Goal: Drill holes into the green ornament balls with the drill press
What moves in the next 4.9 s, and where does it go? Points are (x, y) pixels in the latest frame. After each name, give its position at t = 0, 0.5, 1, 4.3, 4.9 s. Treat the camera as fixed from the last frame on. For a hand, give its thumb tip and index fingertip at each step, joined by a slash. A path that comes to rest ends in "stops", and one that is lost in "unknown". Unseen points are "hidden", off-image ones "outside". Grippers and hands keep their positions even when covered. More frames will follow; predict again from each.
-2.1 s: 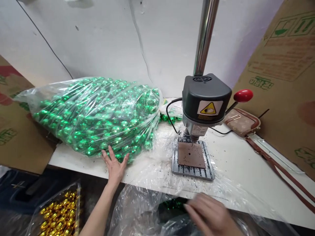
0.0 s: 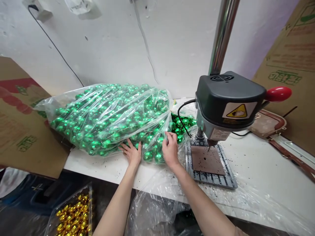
clear plastic bag of green balls: (111, 121) (110, 121) (111, 122) (151, 129) (151, 129)
drill press lever with red knob: (277, 94) (277, 94) (277, 94) hidden (244, 89)
green ornament ball: hidden hidden hidden (201, 147) (207, 152)
left hand: (140, 142)/(127, 139) (137, 147)/(129, 143) (166, 154)/(170, 148) (204, 150)/(197, 139) (211, 159)/(204, 143)
right hand: (160, 137)/(164, 132) (151, 157)/(146, 155) (161, 169)/(157, 157) unknown

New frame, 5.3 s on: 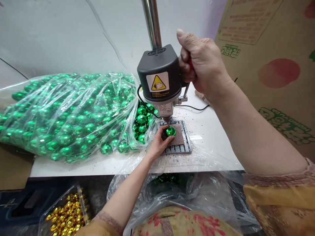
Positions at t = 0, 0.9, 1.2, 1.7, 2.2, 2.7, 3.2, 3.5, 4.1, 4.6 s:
drill press lever with red knob: (190, 68) (196, 103) (195, 104) (197, 111) (200, 119) (196, 96) (195, 96) (195, 96) (197, 96) (198, 96)
green ornament ball: hidden hidden hidden hidden hidden hidden hidden (144, 136) (153, 133) (164, 128)
left hand: (175, 137)/(170, 126) (175, 136)/(169, 127) (175, 136)/(169, 127) (175, 136)/(169, 127) (175, 136)/(169, 127) (173, 136)/(166, 129) (171, 180)/(175, 171) (145, 139)/(148, 133) (147, 128)/(150, 127) (167, 129)/(161, 124)
right hand: (178, 29)/(185, 56) (186, 91)/(200, 115) (188, 94)/(204, 117) (186, 104)/(203, 121) (185, 115)/(203, 129) (185, 74)/(196, 100) (187, 73)/(197, 99) (188, 72)/(197, 99) (188, 75)/(196, 102) (188, 75)/(198, 102)

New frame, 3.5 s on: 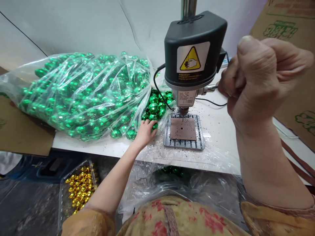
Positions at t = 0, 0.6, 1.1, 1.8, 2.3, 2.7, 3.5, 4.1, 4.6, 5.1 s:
drill press lever with red knob: (241, 79) (245, 80) (247, 78) (250, 76) (251, 71) (248, 75) (239, 99) (236, 108) (244, 90) (244, 78)
green ornament ball: (154, 125) (165, 123) (177, 119) (182, 122) (183, 124) (183, 124) (183, 124) (184, 124) (183, 124) (181, 177)
left hand: (154, 128)/(158, 122) (158, 117)/(162, 117) (179, 121)/(172, 115) (184, 128)/(179, 117) (188, 129)/(181, 118) (188, 130)/(181, 119) (188, 130)/(181, 119) (188, 130)/(182, 119) (188, 130)/(180, 120) (185, 191)/(188, 181)
right hand: (241, 41)/(242, 84) (241, 45)/(239, 89) (240, 45)/(242, 88) (245, 42)/(245, 89) (246, 33)/(243, 82) (242, 39)/(241, 89) (230, 84)/(240, 112) (220, 100)/(236, 122) (231, 70)/(238, 106) (235, 49)/(237, 90)

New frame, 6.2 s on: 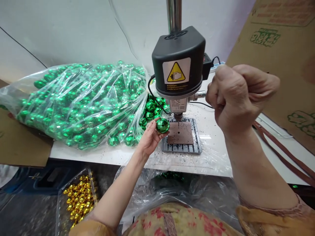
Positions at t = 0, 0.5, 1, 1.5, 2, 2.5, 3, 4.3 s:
drill press lever with red knob: (227, 92) (229, 93) (230, 94) (230, 94) (232, 83) (227, 105) (225, 112) (226, 90)
green ornament ball: (162, 125) (169, 127) (176, 126) (177, 128) (180, 129) (180, 129) (180, 129) (178, 180)
left hand: (157, 120)/(161, 119) (170, 126)/(167, 118) (179, 131)/(174, 121) (181, 131)/(175, 122) (185, 133)/(178, 124) (185, 133)/(178, 124) (185, 133)/(178, 124) (170, 167)/(175, 160)
right hand: (215, 69)/(224, 103) (217, 71)/(227, 104) (220, 74)/(223, 105) (219, 74)/(222, 107) (216, 57)/(224, 97) (214, 91)/(227, 117) (211, 102)/(224, 124) (217, 64)/(222, 101)

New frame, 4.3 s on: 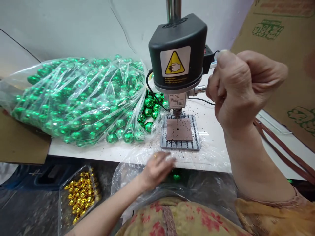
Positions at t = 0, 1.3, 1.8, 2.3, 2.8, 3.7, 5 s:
drill press lever with red knob: (228, 83) (233, 87) (232, 88) (233, 83) (232, 74) (226, 101) (229, 92)
green ornament ball: hidden (170, 121) (176, 123) (177, 124) stops
left hand: (168, 163)/(173, 156) (172, 120)/(166, 115) (179, 126)/(173, 117) (182, 130)/(174, 121) stops
right hand: (219, 54)/(222, 95) (226, 65)/(221, 97) (223, 65)/(223, 99) (217, 53)/(225, 96) (218, 39)/(225, 85) (212, 85)/(230, 113) (211, 74)/(223, 106)

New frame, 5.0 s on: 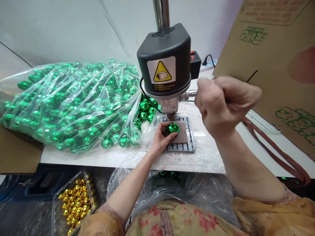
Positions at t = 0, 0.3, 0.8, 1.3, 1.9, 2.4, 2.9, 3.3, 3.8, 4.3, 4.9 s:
drill press lever with red knob: (215, 98) (215, 84) (213, 87) (215, 87) (216, 88) (217, 89) (215, 100) (214, 107) (212, 114) (215, 90) (214, 90)
green ornament ball: (174, 128) (172, 145) hidden hidden hidden hidden hidden hidden hidden hidden hidden
green ornament ball: hidden hidden hidden (148, 115) (167, 125) (172, 128) (174, 129) (174, 129) (174, 128) (171, 130) hidden
left hand: (178, 132)/(170, 124) (178, 151)/(172, 142) (150, 124)/(151, 120) (146, 114)/(146, 108) (169, 126)/(165, 120) (175, 132)/(171, 122) (177, 133)/(172, 122) (178, 133)/(173, 122) (178, 133)/(172, 123) (176, 134)/(168, 126) (149, 129)/(154, 125)
right hand: (197, 82)/(210, 112) (196, 56)/(209, 94) (199, 61)/(208, 97) (199, 61)/(209, 99) (203, 62)/(210, 101) (202, 62)/(212, 101) (200, 80)/(212, 111) (201, 92)/(216, 118) (197, 107)/(215, 127) (198, 70)/(209, 106) (201, 67)/(211, 102)

